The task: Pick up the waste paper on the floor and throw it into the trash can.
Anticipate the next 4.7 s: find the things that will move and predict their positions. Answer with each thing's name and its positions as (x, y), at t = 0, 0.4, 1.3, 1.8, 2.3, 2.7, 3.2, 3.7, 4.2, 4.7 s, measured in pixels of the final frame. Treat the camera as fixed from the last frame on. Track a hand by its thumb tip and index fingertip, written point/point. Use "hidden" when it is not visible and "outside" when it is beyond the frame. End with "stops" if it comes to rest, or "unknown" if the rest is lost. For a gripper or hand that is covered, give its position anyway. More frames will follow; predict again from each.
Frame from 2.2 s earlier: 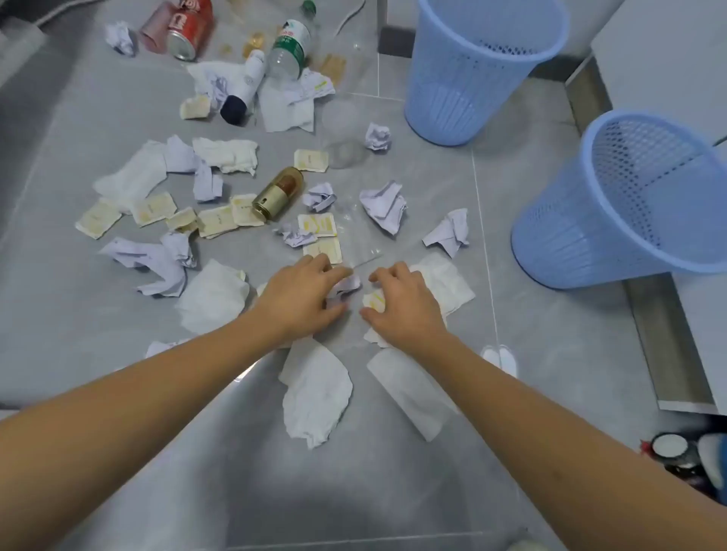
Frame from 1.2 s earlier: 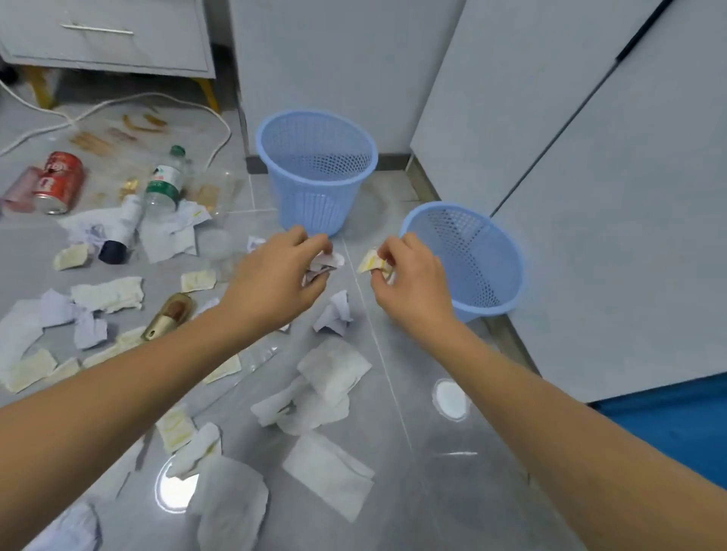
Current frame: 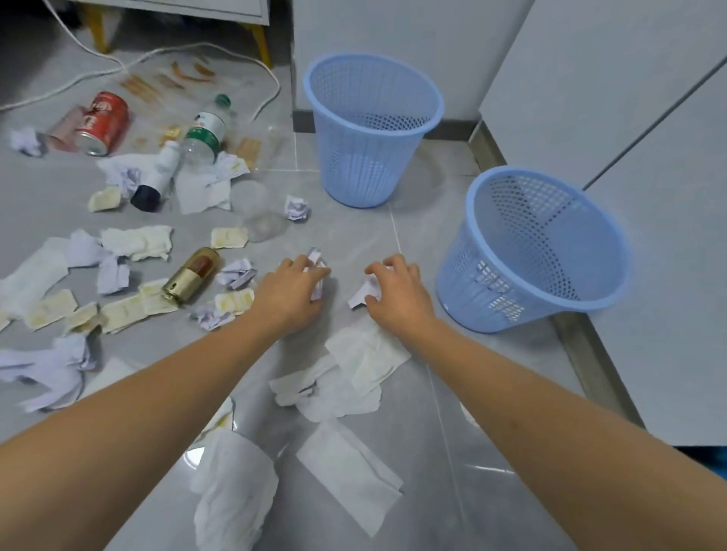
crumpled white paper: (317, 273) (316, 272) (550, 187) hidden hidden hidden hidden hidden hidden hidden
crumpled white paper: (365, 293) (372, 313) (574, 216) hidden hidden hidden hidden hidden hidden hidden
wrinkled oval white tissue: (234, 491) (234, 491) (234, 491) (234, 491) (243, 505) (257, 482) (289, 400) (453, 234) hidden hidden
white tissue sheet: (368, 351) (368, 351) (368, 351) (368, 351) (361, 354) (347, 403) (352, 398) (489, 248) (557, 261) (525, 271)
left hand: (319, 296)/(326, 271) (305, 295)/(313, 291) (544, 200)/(557, 184) (420, 276)/(420, 252) (260, 497)/(249, 440) (218, 494)/(237, 471) (259, 406)/(270, 408) (451, 223)/(462, 218) (569, 233)/(567, 203) (417, 332)/(411, 312)
right hand: (371, 297)/(369, 273) (381, 301)/(377, 292) (596, 199)/(606, 188) (451, 264)/(453, 256) (351, 392)/(341, 344) (366, 395)/(355, 387) (381, 393)/(366, 382) (528, 237)/(515, 232) (582, 234)/(580, 215) (444, 304)/(436, 291)

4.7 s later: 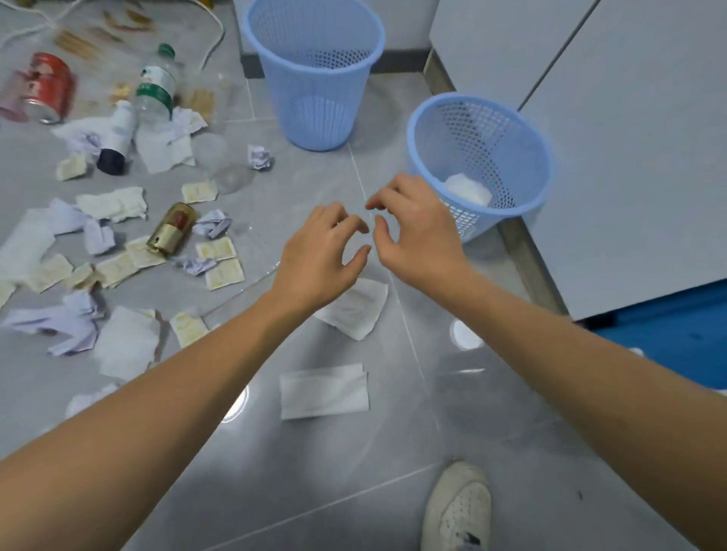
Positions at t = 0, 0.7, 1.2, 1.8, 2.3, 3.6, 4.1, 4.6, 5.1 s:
torn white tissue: (356, 307) (327, 300) (388, 182) (483, 146) hidden hidden hidden hidden hidden
folded rectangular white tissue: (324, 391) (337, 387) (351, 228) (474, 182) hidden hidden hidden hidden hidden
small white tissue wad: (206, 345) (206, 345) (206, 345) (206, 345) (206, 345) (244, 300) (422, 100) (450, 166) hidden
yellowish tea bag: (189, 328) (189, 328) (189, 328) (189, 328) (189, 328) (182, 312) (379, 119) hidden hidden
blue mesh trash can: (479, 165) (479, 165) (479, 165) (479, 165) (479, 165) (479, 165) (479, 165) (479, 165) (460, 173)
left hand: (367, 247)/(362, 233) (314, 412)/(320, 387) (320, 219)/(338, 211) (467, 156)/(472, 142) (220, 165)/(228, 157) (190, 309)/(184, 311) (388, 112)/(382, 110) (422, 149)/(417, 133) (270, 164)/(270, 151)
right hand: (384, 220)/(377, 210) (348, 328)/(341, 314) (419, 200)/(412, 195) (500, 151)/(487, 135) (266, 153)/(256, 148) (248, 304)/(253, 305) (429, 114)/(433, 118) (455, 146)/(459, 132) (401, 180)/(400, 141)

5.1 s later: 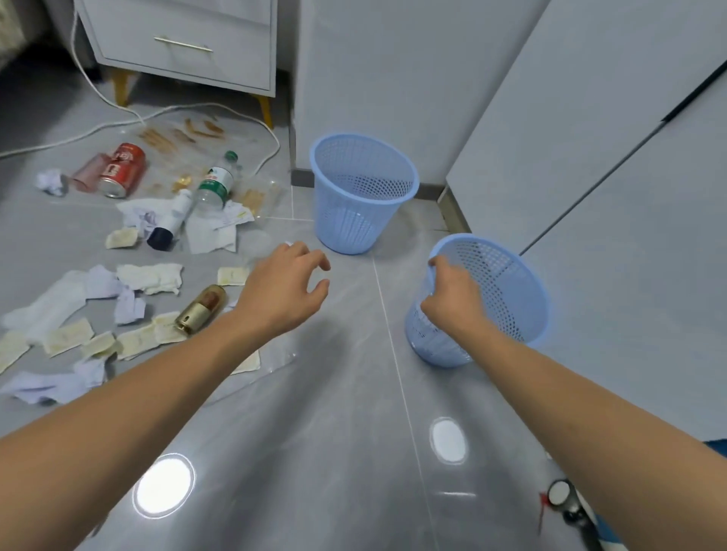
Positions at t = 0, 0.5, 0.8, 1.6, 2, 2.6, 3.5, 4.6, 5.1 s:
blue mesh trash can: (479, 300) (381, 301) (363, 302) stops
large crumpled written paper: (30, 526) (30, 526) (30, 526) (65, 516) (103, 382) (357, 271) hidden hidden hidden
white tissue sheet: (121, 422) (121, 422) (121, 422) (145, 421) (153, 328) (393, 276) (353, 324) (353, 324) hidden
long crumpled white paper: (43, 386) (43, 386) (43, 386) (43, 386) (43, 386) (43, 386) (84, 391) (92, 388) (260, 248)
small crumpled written paper: (212, 348) (212, 348) (212, 348) (212, 348) hidden hidden (208, 341) (206, 352) (319, 252)
left hand: (327, 277)/(326, 264) (201, 312)/(202, 304) (84, 363)/(87, 347) (74, 511)/(83, 487) (121, 384)/(114, 367) (350, 276)/(355, 254) (64, 378)/(68, 361) (90, 408)/(81, 377) (269, 267)/(263, 235)
right hand: (431, 301)/(432, 268) (309, 325)/(309, 288) (193, 360)/(185, 335) (160, 416)/(147, 410) (170, 335)/(157, 324) (374, 290)/(377, 274) (202, 349)/(197, 334) (193, 359)/(188, 354) (305, 256)/(303, 245)

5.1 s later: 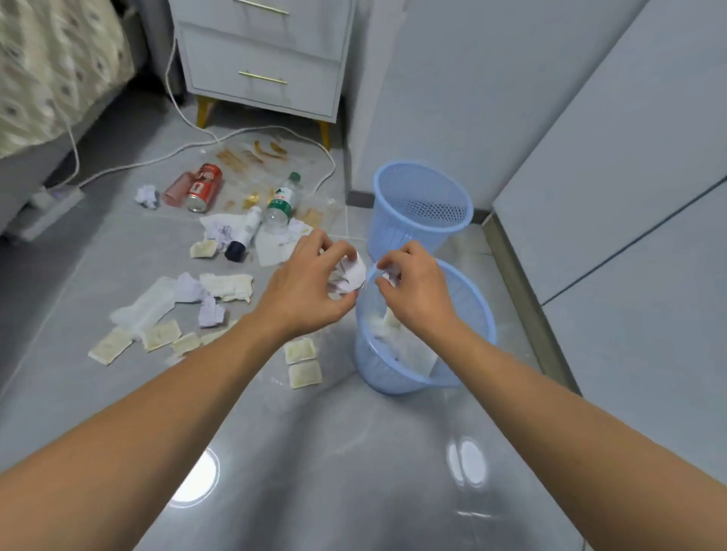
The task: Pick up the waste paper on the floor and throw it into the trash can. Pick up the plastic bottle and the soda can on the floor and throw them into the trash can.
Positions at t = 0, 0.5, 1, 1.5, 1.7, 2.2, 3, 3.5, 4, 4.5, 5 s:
long crumpled white paper: (346, 273) (408, 328) (408, 328) (408, 328) (408, 328) (408, 328) hidden hidden hidden hidden hidden
small white paper scrap: hidden hidden (188, 360) (188, 381) (191, 385) (188, 360) hidden hidden hidden hidden hidden
pair of yellowish tea bags: (302, 362) (302, 362) (291, 358) (297, 366) (295, 367) (276, 334) (432, 347) hidden hidden hidden hidden
left hand: (358, 291)/(354, 262) (339, 290)/(335, 276) (190, 369)/(190, 344) (192, 391)/(193, 371) (190, 394)/(194, 376) (197, 370)/(195, 358) (435, 317)/(425, 281) (271, 248)/(268, 244) (141, 65)/(147, 76) outside (246, 74)/(248, 76)
right hand: (383, 281)/(381, 271) (397, 287)/(387, 276) (291, 359)/(283, 345) (295, 364)/(297, 349) (296, 365)/(297, 358) (281, 329)/(281, 326) (452, 322)/(446, 302) (360, 260)/(350, 249) (332, 158)/(320, 142) (380, 94)/(373, 78) (323, 153)/(326, 142)

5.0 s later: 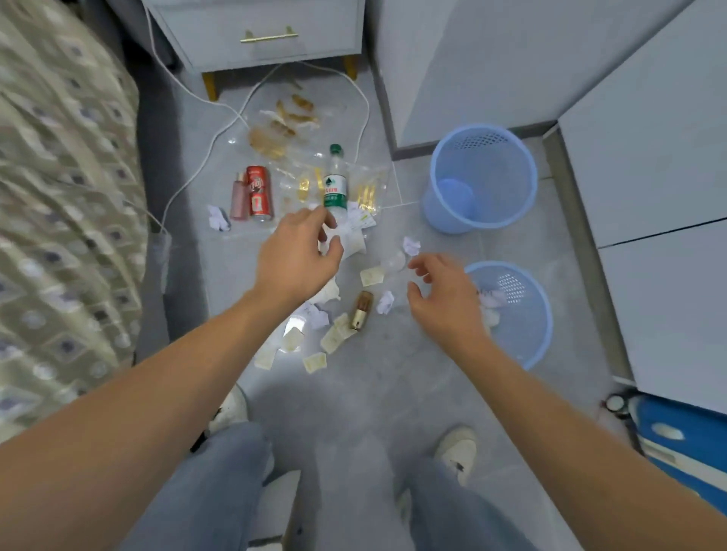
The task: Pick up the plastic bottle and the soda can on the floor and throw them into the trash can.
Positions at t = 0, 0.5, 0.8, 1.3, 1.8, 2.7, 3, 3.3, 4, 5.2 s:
small gold bottle: (361, 310) (361, 310) (361, 310) (368, 300) (369, 303) (471, 163) (457, 188) (448, 193) hidden hidden
clear plastic cup: (390, 262) (390, 262) (390, 262) (390, 262) (388, 261) (504, 177) (481, 185) (469, 192) hidden hidden
yellowish tea bag: (373, 275) (373, 275) (373, 275) (373, 275) (373, 275) (373, 275) (373, 275) (373, 275) (373, 275) (447, 282)
crumpled paper ball: (411, 245) (411, 245) (411, 245) (411, 245) (411, 245) (411, 245) (411, 245) (411, 245) (411, 245) (484, 280)
left hand: (335, 239)/(332, 230) (349, 275)/(350, 268) (359, 282)/(359, 274) (372, 304)/(363, 290) (368, 314)/(360, 299) (468, 175)/(475, 157) (453, 199)/(465, 183) (452, 189)/(462, 179) (374, 268)/(374, 261) (447, 286)/(451, 281)
right hand: (413, 287)/(412, 269) (384, 299)/(383, 285) (389, 296)/(391, 283) (391, 279)/(399, 259) (381, 274)/(393, 255) (493, 195)/(511, 168) (469, 203)/(487, 179) (459, 209)/(476, 183) (394, 274)/(395, 265) (472, 283)/(476, 281)

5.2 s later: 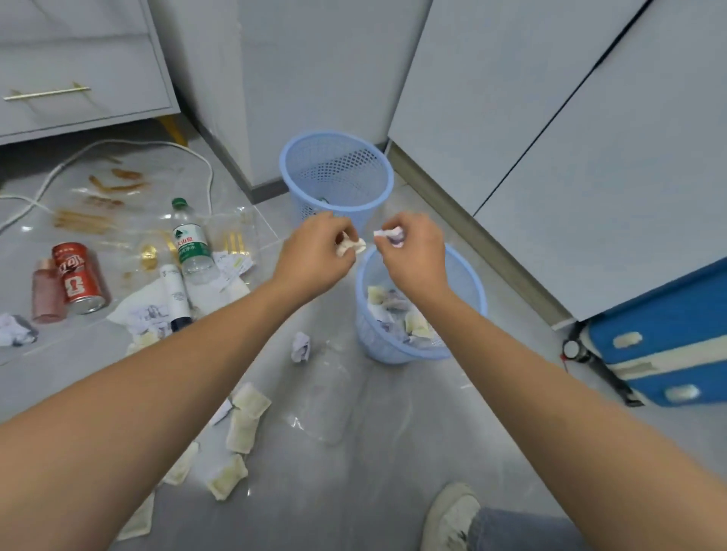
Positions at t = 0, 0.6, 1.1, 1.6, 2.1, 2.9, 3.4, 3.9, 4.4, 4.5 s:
yellowish tea bag: (350, 244) (391, 307) hidden hidden hidden hidden hidden hidden hidden hidden
crumpled paper ball: (300, 347) (300, 347) (300, 345) (299, 360) (304, 250) hidden hidden hidden hidden hidden
clear plastic bag: (324, 393) (324, 393) (314, 393) (327, 379) (324, 295) (411, 309) stops
yellowish tea bag: (227, 477) (227, 477) (227, 477) (227, 477) (227, 477) (227, 477) (227, 477) (234, 468) (245, 418) (245, 408)
pair of yellowish tea bags: (247, 417) (247, 417) (247, 417) (247, 417) (247, 417) (247, 417) (247, 417) (245, 426) (285, 385) (287, 375)
left hand: (352, 252)/(354, 244) (361, 279)/(361, 272) (294, 358)/(298, 335) (297, 364)/(299, 358) (311, 262)/(314, 249) (387, 283)/(384, 275) (224, 422)/(223, 429) (235, 484)/(225, 462) (247, 421)/(231, 426) (249, 410)/(237, 411)
right hand: (378, 239)/(382, 236) (402, 290)/(403, 284) (316, 399)/(328, 365) (335, 395)/(329, 381) (343, 313)/(335, 299) (425, 282)/(416, 275) (258, 414)/(251, 396) (283, 421)/(259, 406) (298, 393)/(290, 391) (299, 385)/(292, 381)

